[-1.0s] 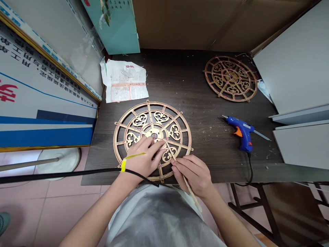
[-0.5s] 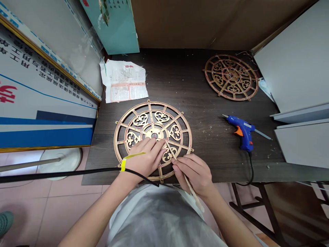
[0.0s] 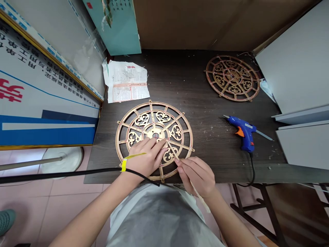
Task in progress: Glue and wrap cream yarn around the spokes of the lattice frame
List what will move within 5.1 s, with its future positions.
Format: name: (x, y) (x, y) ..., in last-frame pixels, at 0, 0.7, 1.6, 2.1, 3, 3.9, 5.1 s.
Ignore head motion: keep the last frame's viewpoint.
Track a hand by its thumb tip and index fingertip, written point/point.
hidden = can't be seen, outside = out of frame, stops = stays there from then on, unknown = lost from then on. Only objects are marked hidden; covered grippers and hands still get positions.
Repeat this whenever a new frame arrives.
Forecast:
thin wooden stick: (188, 176) (195, 187) (184, 165) (176, 158) (187, 149) (180, 157) (208, 175)
left hand: (165, 148)/(166, 141) (164, 148)/(164, 144) (163, 152)/(158, 153) (164, 154)/(164, 147) (162, 154)/(161, 152) (162, 153)/(162, 150) (159, 155)/(159, 140)
right hand: (180, 168)/(175, 165) (189, 175)/(183, 175) (173, 156)/(168, 153) (170, 155)/(167, 151) (176, 155)/(172, 153) (171, 158)/(170, 160) (223, 171)/(207, 205)

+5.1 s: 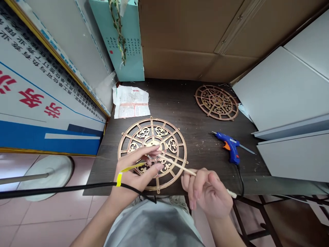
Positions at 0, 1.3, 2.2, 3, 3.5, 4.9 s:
round golden lattice frame: (153, 152) (153, 152) (154, 142) (157, 125) (152, 107) (154, 116)
thin wooden stick: (196, 174) (208, 157) (207, 172) stops
right hand: (210, 173)/(197, 200) (203, 161)/(201, 157) (198, 148)/(196, 147) (235, 104)/(221, 112) (159, 138)/(190, 80) (191, 112)/(173, 103)

